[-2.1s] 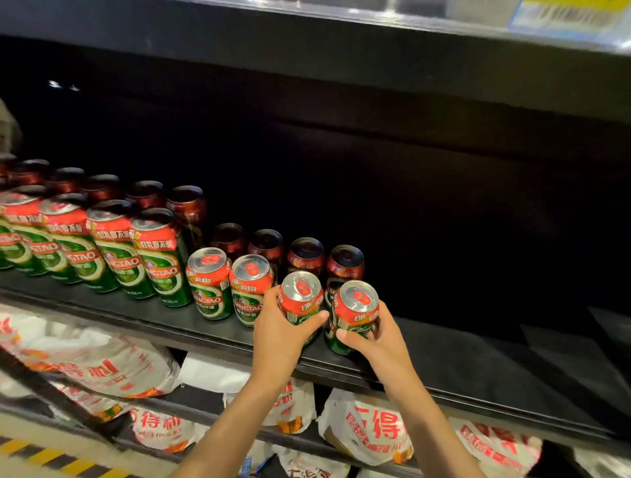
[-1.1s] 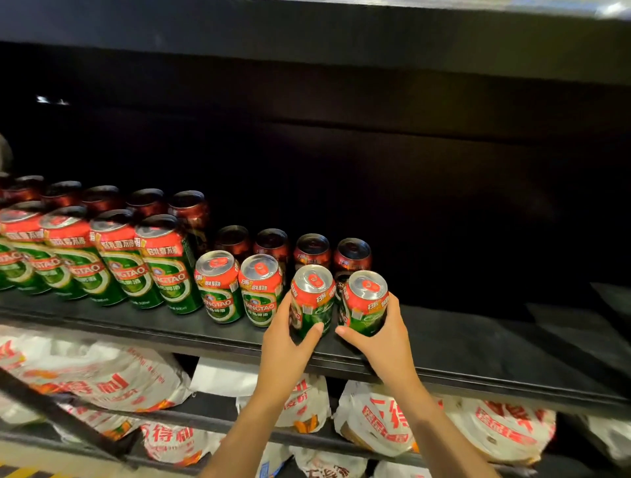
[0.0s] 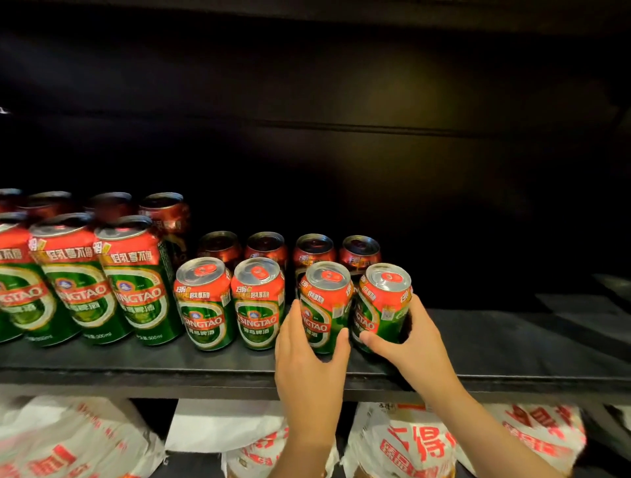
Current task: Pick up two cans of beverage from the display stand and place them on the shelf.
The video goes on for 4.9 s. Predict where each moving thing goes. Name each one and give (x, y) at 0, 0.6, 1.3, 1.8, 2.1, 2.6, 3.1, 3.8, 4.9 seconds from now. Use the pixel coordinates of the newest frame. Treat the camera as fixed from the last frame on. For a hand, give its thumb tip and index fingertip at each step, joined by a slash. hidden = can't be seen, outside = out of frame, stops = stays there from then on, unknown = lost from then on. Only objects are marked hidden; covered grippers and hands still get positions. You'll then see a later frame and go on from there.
small red and green beer can: (324, 306) (326, 306) (326, 306) (326, 307) (323, 306) (319, 305) (314, 305) stops
small red and green beer can: (381, 306) (382, 306) (381, 303) (377, 304) (372, 304) (368, 305) (366, 304) stops
left hand: (345, 331)/(297, 297) (349, 330)/(296, 296) (344, 332)/(302, 303) (345, 331)/(299, 310) (341, 330)/(295, 309) (338, 328)/(294, 310) (334, 331)/(291, 311) (330, 452)/(324, 412) unknown
right hand: (356, 335)/(384, 290) (355, 339)/(387, 295) (357, 339)/(385, 297) (358, 339)/(379, 296) (357, 341)/(378, 300) (358, 342)/(377, 301) (355, 344)/(374, 301) outside/(466, 461) unknown

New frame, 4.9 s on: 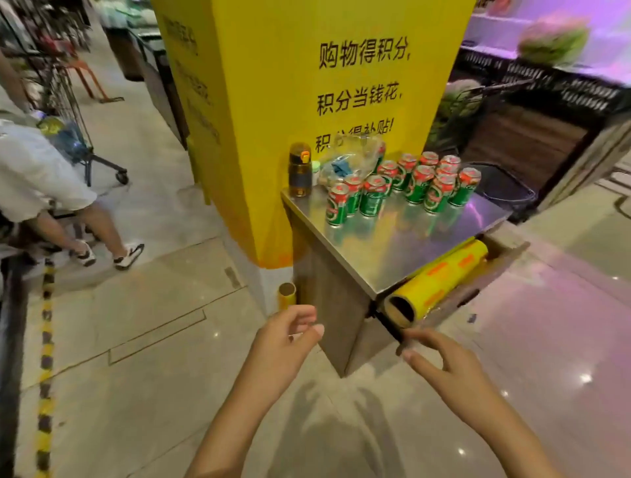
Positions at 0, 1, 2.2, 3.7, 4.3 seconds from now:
small red and green beer can: (373, 195) (373, 195) (391, 195) outside outside
left hand: (321, 324)/(323, 309) (354, 213)/(349, 204) (365, 207)/(344, 194) unknown
right hand: (400, 348)/(398, 328) (392, 209)/(399, 200) (387, 202)/(386, 189) outside outside

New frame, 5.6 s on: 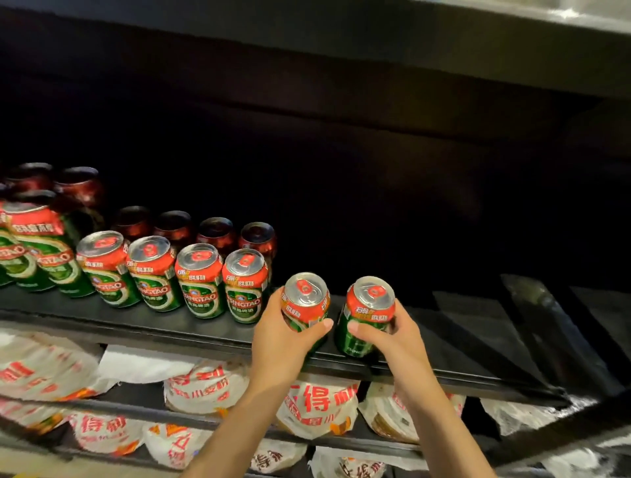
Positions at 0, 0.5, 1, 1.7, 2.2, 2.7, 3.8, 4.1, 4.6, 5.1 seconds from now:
small red and green beer can: (305, 309) (312, 273) (308, 267) stops
small red and green beer can: (366, 314) (369, 284) (359, 274) (357, 278) (357, 280) (356, 279) (349, 278) stops
left hand: (331, 322)/(300, 285) (336, 280)/(312, 271) (330, 286)/(305, 267) (319, 295)/(299, 275) (320, 296)/(299, 275) (318, 298)/(300, 277) (319, 297)/(294, 273) (318, 296)/(293, 272) (317, 295)/(292, 274) (315, 294)/(284, 275)
right hand: (348, 329)/(361, 295) (351, 297)/(354, 277) (339, 294)/(354, 270) (343, 295)/(359, 274) (339, 296)/(360, 274) (333, 299)/(356, 278) (335, 298)/(354, 280) (332, 299)/(357, 277) (337, 301)/(352, 283) (328, 299)/(347, 281)

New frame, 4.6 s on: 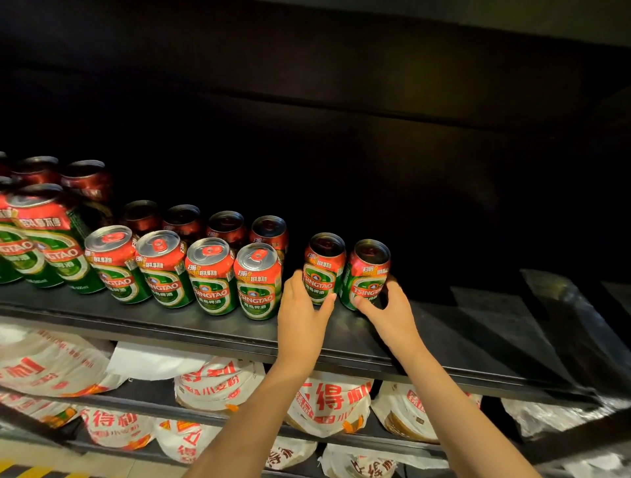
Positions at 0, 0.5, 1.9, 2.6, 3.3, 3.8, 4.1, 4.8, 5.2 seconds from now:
small red and green beer can: (322, 267) (319, 265) (312, 254) stops
small red and green beer can: (366, 274) (362, 271) (354, 259) stops
left hand: (332, 291)/(305, 270) (329, 290)/(296, 271) (320, 278)/(296, 271) (326, 324)/(316, 301) unknown
right hand: (351, 297)/(367, 279) (342, 295)/(362, 277) (340, 285)/(357, 273) (375, 331)/(390, 311) unknown

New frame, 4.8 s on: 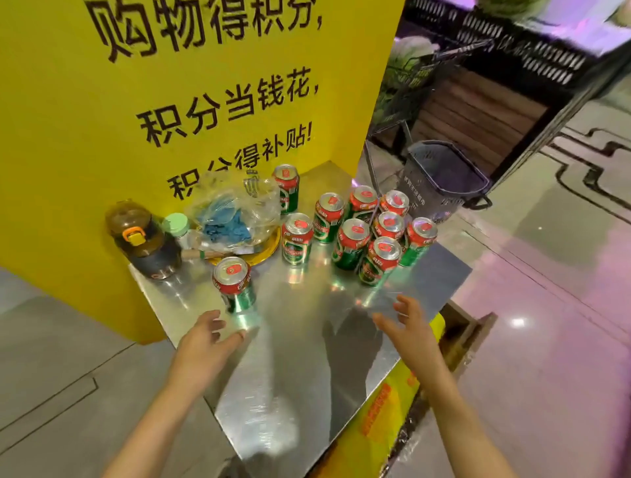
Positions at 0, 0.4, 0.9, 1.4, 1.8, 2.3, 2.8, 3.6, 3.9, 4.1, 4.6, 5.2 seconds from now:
small red and green beer can: (234, 285) (233, 286) (235, 298) (144, 452) hidden hidden hidden hidden hidden hidden hidden hidden
small red and green beer can: (379, 261) (383, 260) (378, 262) (317, 349) outside hidden hidden hidden hidden hidden hidden hidden
left hand: (253, 333)/(225, 314) (262, 284)/(231, 270) (260, 301)/(227, 284) (172, 461)/(131, 436) unknown
right hand: (371, 314)/(392, 294) (360, 271)/(387, 254) (363, 271)/(381, 252) (307, 386)/(309, 327) outside unknown

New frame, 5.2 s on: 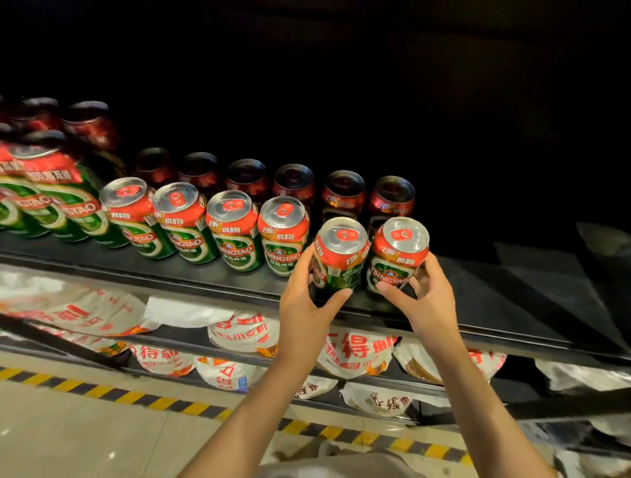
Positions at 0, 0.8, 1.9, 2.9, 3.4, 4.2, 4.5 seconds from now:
left hand: (349, 290)/(318, 242) (354, 287)/(317, 247) (347, 282)/(314, 253) (341, 275)/(310, 247) (171, 420)/(159, 389) unknown
right hand: (375, 285)/(401, 243) (373, 284)/(396, 245) (369, 287)/(395, 251) (367, 278)/(395, 239) (326, 321)/(327, 286) unknown

